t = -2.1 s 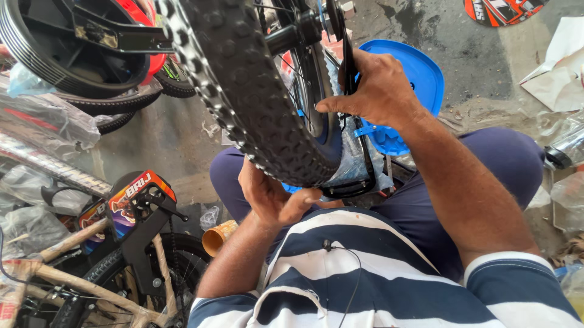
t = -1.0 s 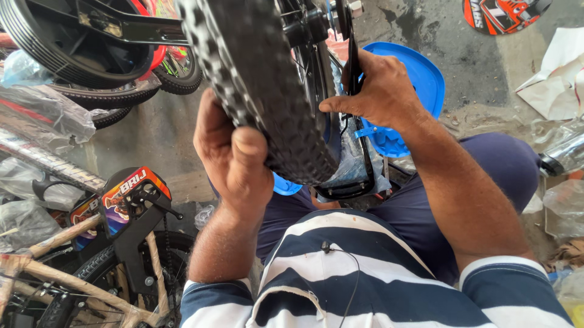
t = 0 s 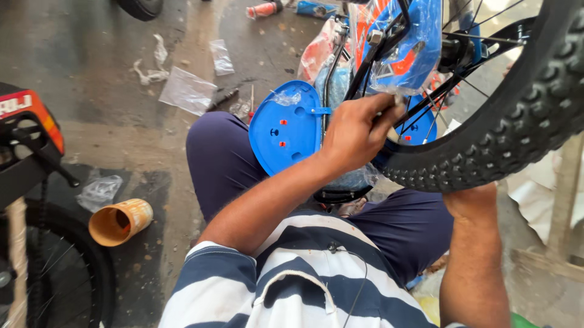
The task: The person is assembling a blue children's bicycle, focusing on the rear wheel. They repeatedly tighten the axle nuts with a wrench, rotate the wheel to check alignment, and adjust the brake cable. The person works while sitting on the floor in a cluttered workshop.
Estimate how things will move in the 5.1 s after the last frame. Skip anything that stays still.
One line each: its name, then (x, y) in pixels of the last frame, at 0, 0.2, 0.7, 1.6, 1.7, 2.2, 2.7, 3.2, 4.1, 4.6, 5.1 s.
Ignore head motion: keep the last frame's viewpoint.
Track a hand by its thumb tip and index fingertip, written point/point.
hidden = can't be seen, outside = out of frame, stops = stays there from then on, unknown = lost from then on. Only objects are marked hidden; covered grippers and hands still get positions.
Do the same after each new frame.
blue children's bicycle with knobby black tire: (443, 64) (456, 63) (453, 55) (459, 61) (457, 61) (456, 72) (447, 72) (458, 60) (451, 57) (460, 61) (472, 62)
small round metal spoke wrench: hidden hidden (405, 111) (410, 112) (408, 111) (409, 116) (404, 117) (407, 118) (409, 117) (442, 118) (443, 125)
left hand: (398, 110)/(398, 104) (390, 115)/(394, 101) (401, 176)/(387, 126) (397, 122)/(397, 96) (398, 118)/(399, 97) (397, 120)/(402, 108) (402, 118)/(400, 109) (374, 137)/(390, 114) (387, 178)/(385, 120) (387, 173)/(388, 118) (397, 181)/(395, 125)
right hand: (446, 154)/(446, 150) (434, 118)/(436, 113) (413, 103)/(412, 96) (422, 115)/(414, 115) (422, 117)/(414, 116) (416, 121)/(418, 111) (416, 121)/(415, 112) (416, 119)/(417, 104) (419, 111)/(415, 104) (452, 107)/(440, 99) (452, 117)/(442, 106)

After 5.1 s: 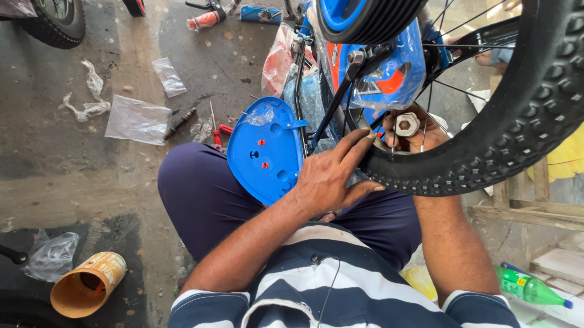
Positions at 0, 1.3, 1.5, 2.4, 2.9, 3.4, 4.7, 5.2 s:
blue children's bicycle with knobby black tire: (431, 68) (424, 75) (423, 76) (416, 75) (417, 74) (416, 74) (412, 68) (414, 67)
small round metal spoke wrench: (407, 125) (379, 128) (376, 127) (373, 129) (376, 127) (378, 122) (386, 120) (385, 125)
left hand: (380, 190)/(369, 135) (382, 190)/(369, 136) (381, 188)/(367, 135) (379, 187)/(363, 135) (381, 188)/(364, 137) (380, 188)/(363, 137) (385, 110)/(383, 103) (385, 111)/(381, 106)
right hand: (414, 117)/(403, 107) (378, 120)/(382, 113) (375, 129)/(382, 117) (374, 123)/(378, 110) (380, 128)/(380, 94) (387, 117)/(379, 113) (394, 118)/(393, 103) (387, 134)/(384, 97)

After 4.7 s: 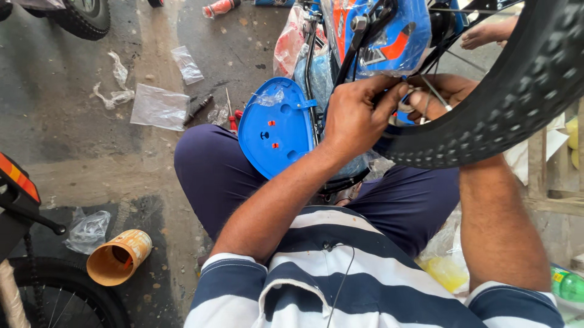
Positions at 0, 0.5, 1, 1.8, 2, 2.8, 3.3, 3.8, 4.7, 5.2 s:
blue children's bicycle with knobby black tire: (436, 38) (439, 37) (439, 35) (434, 36) (437, 33) (443, 27) (431, 34) (428, 39) (433, 30) (439, 36)
small round metal spoke wrench: (407, 98) (404, 102) (405, 100) (404, 106) (400, 98) (403, 93) (400, 103) (420, 105) (403, 91) (399, 110)
left hand: (405, 86)/(403, 79) (405, 88)/(401, 82) (407, 98)/(404, 77) (420, 103)/(424, 93) (423, 101)/(404, 82) (426, 99)/(409, 86) (422, 109)/(409, 93) (410, 110)/(432, 86) (381, 154)/(383, 114) (355, 152)/(374, 114)
right hand: (415, 96)/(415, 80) (406, 113)/(405, 72) (410, 107)/(413, 85) (409, 174)/(419, 146) (398, 173)/(410, 147) (401, 173)/(413, 144) (406, 173)/(415, 141) (465, 168)/(462, 129) (415, 82)/(411, 74) (404, 101)/(406, 89)

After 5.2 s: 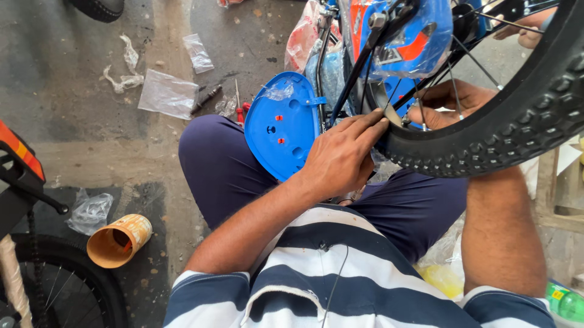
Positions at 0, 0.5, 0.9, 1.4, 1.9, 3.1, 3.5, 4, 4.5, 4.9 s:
blue children's bicycle with knobby black tire: (456, 41) (456, 46) (456, 42) (454, 45) (453, 44) (443, 42) (434, 32) (445, 23) (432, 31) (426, 27)
small round metal spoke wrench: (410, 116) (404, 111) (399, 112) (405, 113) (401, 114) (405, 105) (408, 104) (414, 102) (410, 107) (406, 106)
left hand: (361, 157)/(383, 119) (386, 177)/(381, 121) (394, 169)/(382, 122) (391, 171)/(383, 123) (391, 171)/(383, 123) (403, 119)/(406, 110) (420, 113)/(412, 89) (413, 99)/(427, 78) (407, 107)/(421, 87) (412, 112)/(426, 100)
right hand: (415, 107)/(419, 95) (415, 115)/(409, 75) (403, 126)/(406, 95) (410, 119)/(414, 88) (389, 118)/(418, 100) (409, 103)/(406, 96) (422, 129)/(423, 106) (410, 165)/(421, 142) (419, 174)/(431, 140) (399, 172)/(406, 152)

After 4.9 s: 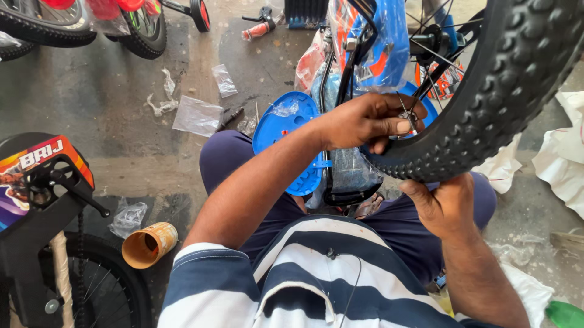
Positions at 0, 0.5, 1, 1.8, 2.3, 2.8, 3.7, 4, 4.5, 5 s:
blue children's bicycle with knobby black tire: (422, 56) (430, 61) (441, 61) (451, 71) (446, 66) (450, 67) (445, 72) stops
small round metal spoke wrench: (407, 122) (408, 122) (412, 119) (410, 126) (411, 125) (410, 124) (405, 124) (409, 131) (403, 135) (407, 128)
left hand: (411, 127)/(427, 118) (411, 128)/(397, 123) (410, 126)/(395, 127) (399, 139)/(407, 124) (403, 136)/(410, 113) (398, 127)/(409, 107) (384, 167)/(380, 133) (402, 202)/(389, 146) (400, 186)/(393, 147) (401, 184)/(393, 145)
right hand: (402, 183)/(411, 166) (399, 184)/(411, 168) (388, 183)/(403, 164) (418, 124)/(413, 112) (428, 119)/(425, 110) (415, 132)/(412, 115) (398, 132)/(413, 132) (412, 133)/(406, 120) (406, 134)/(413, 122) (412, 130)/(410, 112)

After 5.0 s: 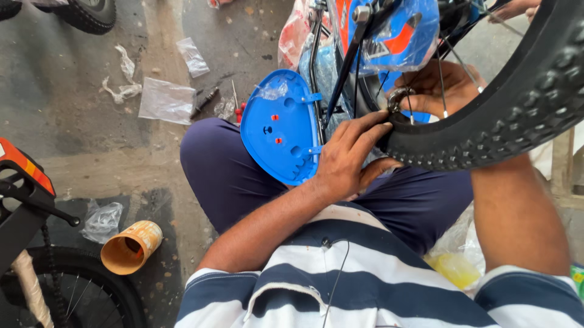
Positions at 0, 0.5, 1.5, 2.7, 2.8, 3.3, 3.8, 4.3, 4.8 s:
left hand: (398, 165)/(388, 124) (400, 166)/(390, 124) (394, 166)/(386, 127) (393, 163)/(384, 124) (393, 164)/(384, 124) (391, 162)/(383, 125) (393, 108)/(383, 88) (395, 78)/(390, 76) (394, 79)/(385, 78)
right hand: (406, 102)/(402, 82) (413, 89)/(404, 78) (407, 104)/(404, 73) (411, 92)/(409, 77) (410, 91)/(408, 76) (402, 106)/(408, 85) (400, 94)/(403, 72) (408, 84)/(410, 70) (403, 98)/(406, 82)

